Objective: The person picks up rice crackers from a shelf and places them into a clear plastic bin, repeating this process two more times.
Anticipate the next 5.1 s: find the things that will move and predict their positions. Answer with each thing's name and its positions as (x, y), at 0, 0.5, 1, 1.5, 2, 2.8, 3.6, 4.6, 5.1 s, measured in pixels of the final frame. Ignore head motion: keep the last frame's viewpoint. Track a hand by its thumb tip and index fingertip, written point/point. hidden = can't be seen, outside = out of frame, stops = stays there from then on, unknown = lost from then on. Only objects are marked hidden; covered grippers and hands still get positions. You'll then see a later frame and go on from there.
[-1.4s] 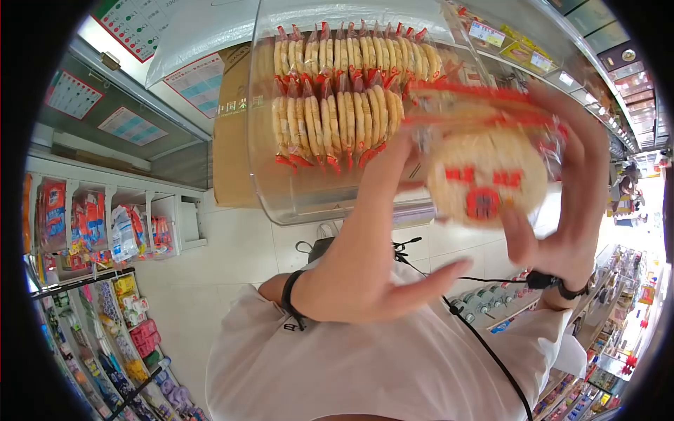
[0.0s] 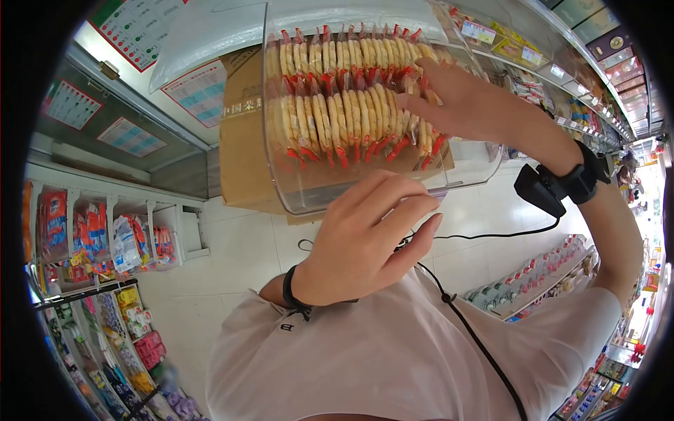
bunch of wrapped round rice crackers: (427, 121) (428, 125) (433, 120) (433, 131) (432, 124) (425, 111) (462, 113) (477, 116) (466, 109)
bunch of wrapped round rice crackers: hidden hidden hidden hidden hidden hidden hidden (427, 14) (493, 31)
left hand: (423, 221)/(434, 203) (436, 389)/(406, 388) outside/(392, 415) (516, 416)/(497, 407) (508, 392)/(504, 376) (474, 338)/(493, 323) (449, 167)/(463, 138) (457, 132)/(453, 101) (454, 131)/(451, 91)
right hand: (401, 102)/(431, 87) (420, 134)/(403, 67) (434, 138)/(411, 74) (442, 152)/(408, 84) (440, 119)/(430, 77) (425, 137)/(426, 95) (535, 29)/(525, 8) (435, 2)/outside (508, 21)/(501, 13)

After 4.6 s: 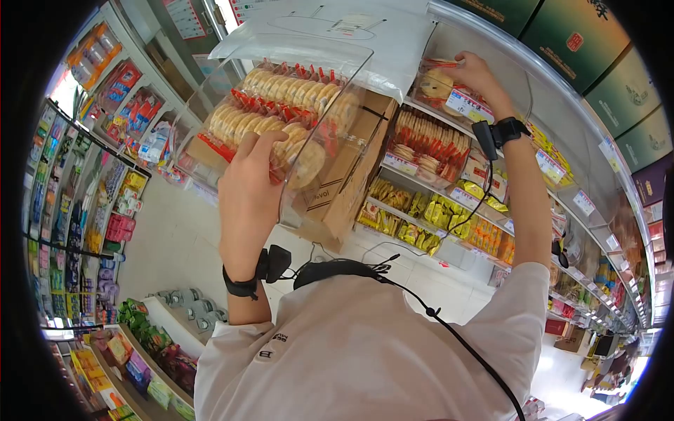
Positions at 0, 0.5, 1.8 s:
bunch of wrapped round rice crackers: (305, 161) (295, 150) hidden
bunch of wrapped round rice crackers: (437, 82) (451, 95) (313, 104)
left hand: (287, 170)/(283, 139) (292, 171)/(297, 132) (294, 170)/(291, 142)
right hand: (445, 69)/(457, 59) (478, 85)/(467, 73) (315, 69)/(309, 69)

